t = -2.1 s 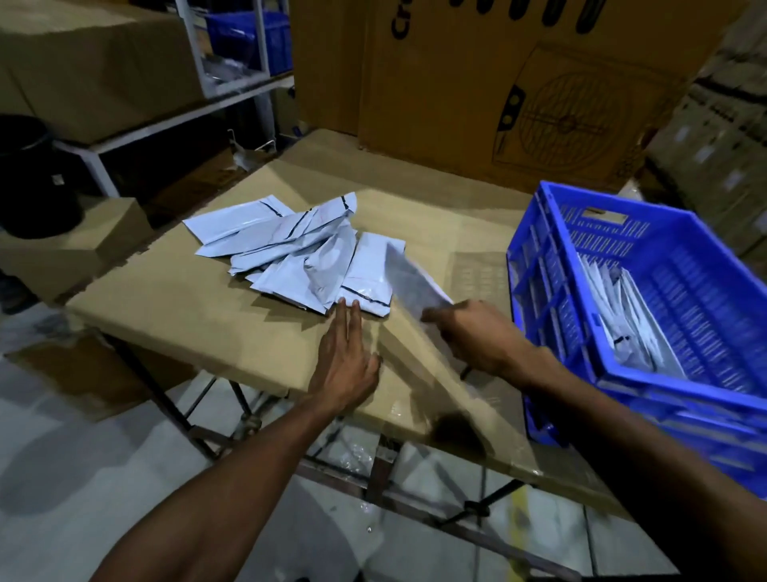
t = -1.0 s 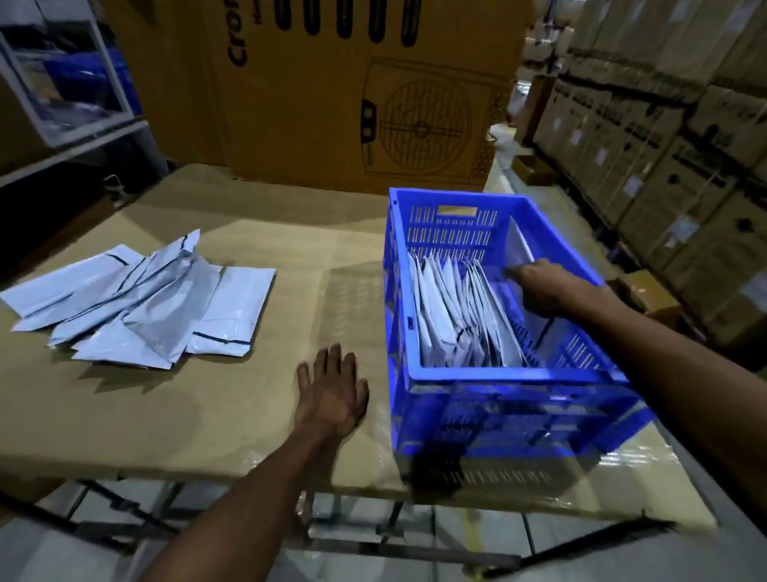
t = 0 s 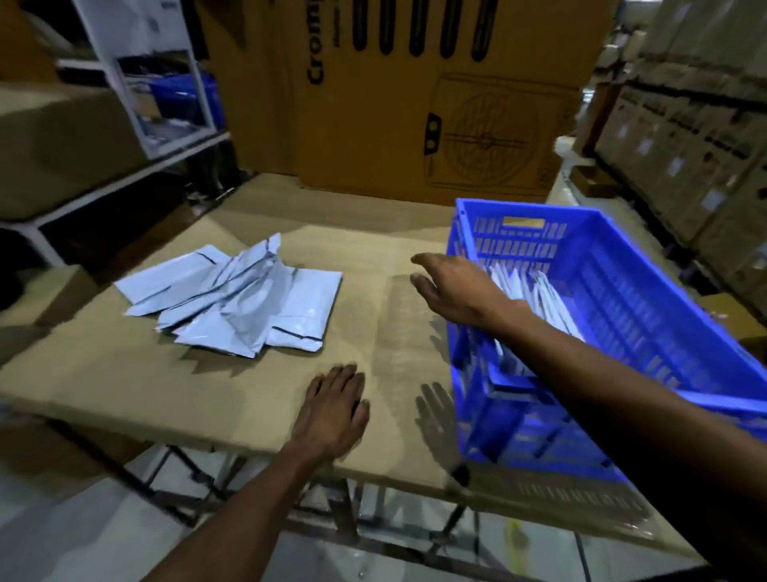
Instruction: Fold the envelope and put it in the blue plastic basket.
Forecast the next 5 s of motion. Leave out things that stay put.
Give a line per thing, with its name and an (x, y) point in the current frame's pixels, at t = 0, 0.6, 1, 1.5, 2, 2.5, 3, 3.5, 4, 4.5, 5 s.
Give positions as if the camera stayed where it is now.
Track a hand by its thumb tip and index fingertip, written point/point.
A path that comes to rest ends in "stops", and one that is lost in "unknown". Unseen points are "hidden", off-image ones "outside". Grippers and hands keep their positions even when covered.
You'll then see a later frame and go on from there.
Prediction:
white plastic envelope with black stripe: (306, 308) (306, 308) (308, 308) (348, 360) (331, 387) (341, 388) (341, 390) (343, 391) (336, 391) (344, 392) (345, 391)
left hand: (365, 400)/(361, 376) (293, 379)/(275, 343) (296, 381)/(271, 339) (293, 408)/(304, 363) (290, 423)/(306, 376) (337, 390)/(335, 373) (338, 389)/(336, 365) (336, 393)/(337, 370) (310, 394)/(309, 365) (309, 395)/(311, 365) (341, 399)/(345, 383)
right hand: (414, 276)/(416, 258) (349, 348)/(326, 323) (331, 331)/(314, 320) (308, 395)/(312, 363) (337, 410)/(346, 368) (350, 384)/(354, 365) (351, 386)/(353, 361) (354, 393)/(358, 367) (354, 390)/(367, 358) (378, 391)/(395, 361) (354, 389)/(360, 366)

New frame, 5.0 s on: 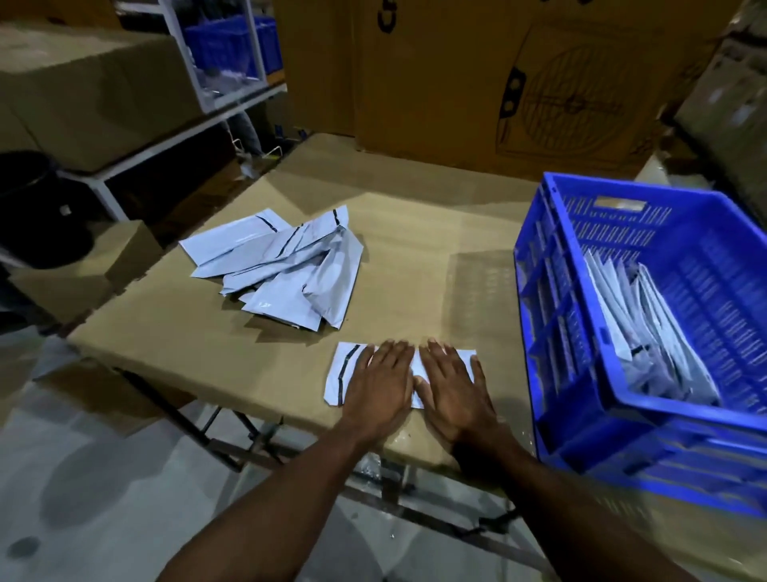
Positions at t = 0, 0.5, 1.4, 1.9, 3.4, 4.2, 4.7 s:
white plastic envelope with black stripe: (410, 376) (407, 376) (412, 364) (412, 350) (405, 374) stops
left hand: (406, 383)/(407, 366) (386, 380)/(375, 349) (356, 380)/(369, 347) (370, 374)/(347, 322) (373, 373)/(376, 342) stops
right hand: (423, 376)/(425, 350) (426, 385)/(438, 349) (418, 409)/(405, 406) (441, 363)/(425, 358) (396, 403)/(406, 366) (377, 363)/(380, 348) (422, 399)/(447, 349)

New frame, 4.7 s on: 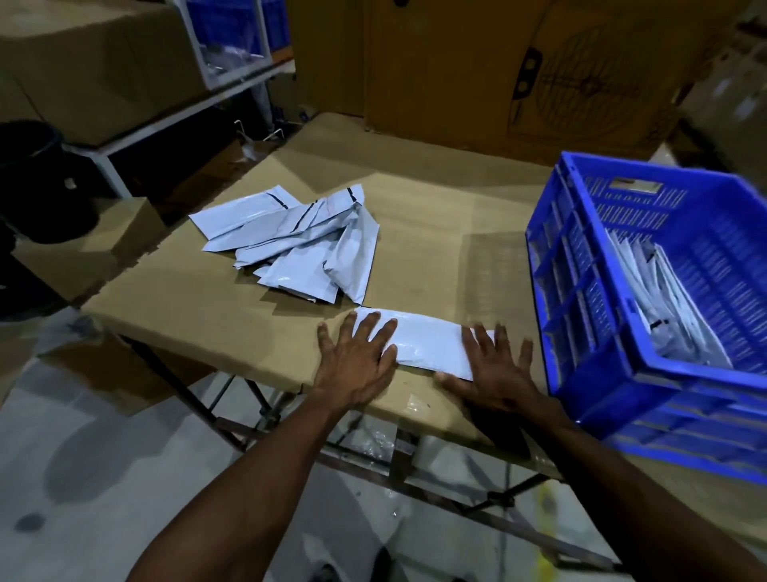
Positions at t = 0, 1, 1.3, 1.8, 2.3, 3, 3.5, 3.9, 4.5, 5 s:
white plastic envelope with black stripe: (425, 343) (320, 302) (363, 329) (370, 346) (398, 345) (439, 353) (439, 361) (432, 343) (599, 216) outside
left hand: (391, 347)/(391, 317) (380, 336)/(355, 293) (384, 340)/(372, 302) (393, 352)/(393, 323) (393, 333)/(390, 323) (409, 357)/(399, 325) (414, 384)/(398, 335) (385, 342)/(405, 313) (435, 341)/(415, 302) (488, 342)/(474, 314)
right hand: (441, 372)/(463, 325) (460, 330)/(427, 306) (432, 328)/(444, 308) (411, 352)/(419, 323) (429, 338)/(434, 316) (430, 359)/(440, 320) (454, 374)/(435, 341) (448, 383)/(421, 372) (526, 248)/(507, 229) (728, 217)/(710, 185)

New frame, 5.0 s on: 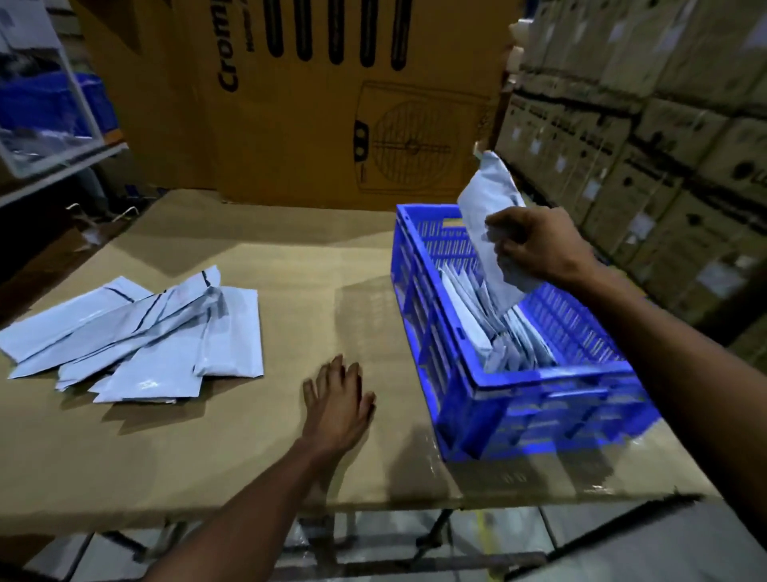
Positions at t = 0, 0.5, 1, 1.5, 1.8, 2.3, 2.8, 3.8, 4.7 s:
white plastic envelope with black stripe: (495, 230) (532, 296) (538, 301) (550, 303) (550, 303) hidden hidden hidden hidden
white plastic envelope with black stripe: (231, 332) (231, 332) (231, 332) (231, 332) (231, 332) (231, 332) (238, 324) (281, 392) (289, 423)
left hand: (370, 392)/(355, 366) (372, 391)/(359, 376) (371, 391)/(359, 375) (365, 403)/(356, 387) (322, 422)/(322, 402) (217, 425)/(210, 387) (223, 417)/(196, 376) (254, 422)/(251, 379) (304, 419)/(306, 397)
right hand: (508, 247)/(490, 225) (542, 339)/(521, 324) (533, 343)/(504, 292) (493, 282)/(489, 270) (384, 270)/(379, 252) (270, 388)/(270, 367) (233, 374)/(220, 345) (299, 436)/(291, 405) (316, 424)/(314, 400)

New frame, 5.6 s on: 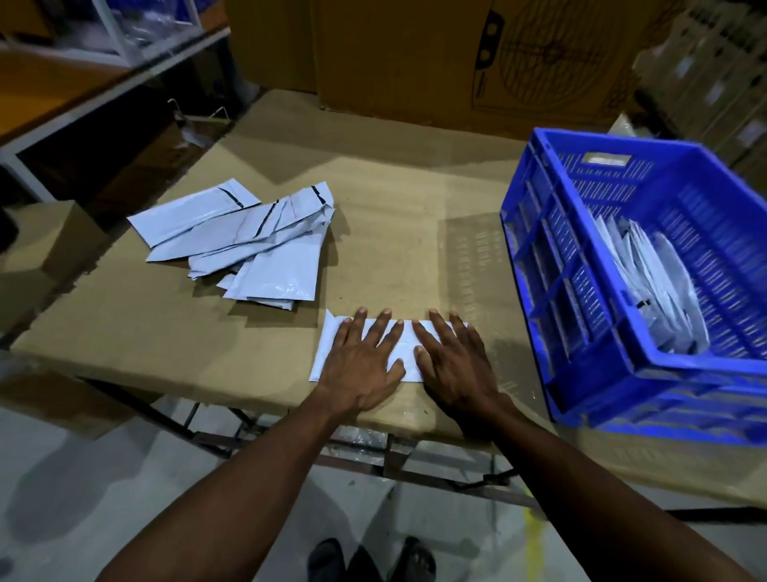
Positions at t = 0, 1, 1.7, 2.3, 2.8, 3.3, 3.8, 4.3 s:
white plastic envelope with black stripe: (393, 349) (390, 349) (392, 351) (389, 349) (389, 341) (394, 339) (537, 235) (728, 196)
left hand: (398, 359)/(396, 320) (360, 353)/(354, 315) (393, 350)/(391, 323) (372, 352)/(370, 313) (369, 366)/(371, 328) (354, 346)/(368, 316) (404, 348)/(398, 307) (480, 341)/(472, 313)
right hand: (423, 348)/(422, 324) (413, 354)/(420, 323) (421, 358)/(419, 333) (413, 359)/(430, 323) (428, 383)/(425, 360) (400, 374)/(399, 369) (558, 247)/(536, 219) (736, 216)/(715, 190)

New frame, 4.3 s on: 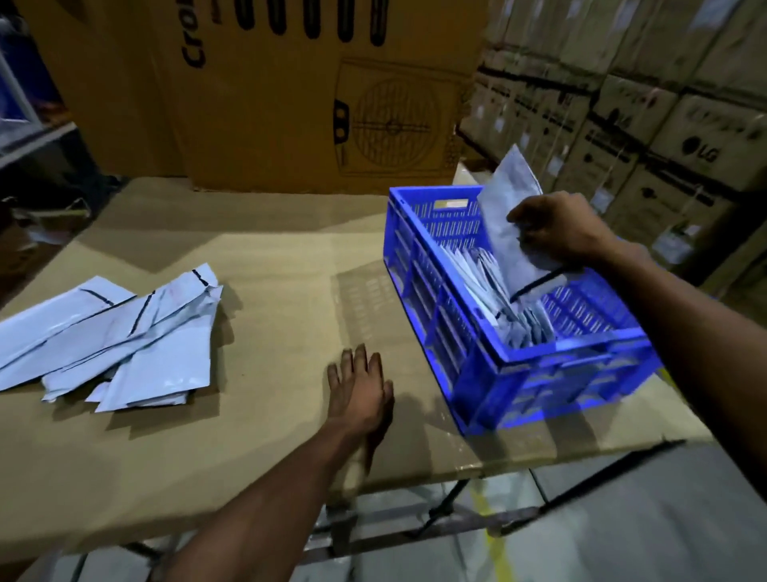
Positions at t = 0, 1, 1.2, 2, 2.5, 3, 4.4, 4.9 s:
white plastic envelope with black stripe: (519, 226) (543, 293) (506, 301) stops
white plastic envelope with black stripe: (165, 362) (165, 362) (165, 362) (165, 362) (168, 362) (271, 346) (298, 416) (296, 414)
left hand: (387, 380)/(375, 356) (393, 377)/(379, 357) (390, 381)/(377, 364) (248, 427)/(250, 413) (250, 423)/(235, 398) (255, 424)/(240, 408) (296, 428)/(299, 406) (291, 424)/(292, 397)
right hand: (531, 237)/(514, 221) (528, 297)/(513, 279) (496, 255)/(494, 252) (284, 413)/(292, 399) (229, 379)/(198, 359) (303, 373)/(302, 362) (309, 419)/(303, 391) (310, 423)/(312, 394)

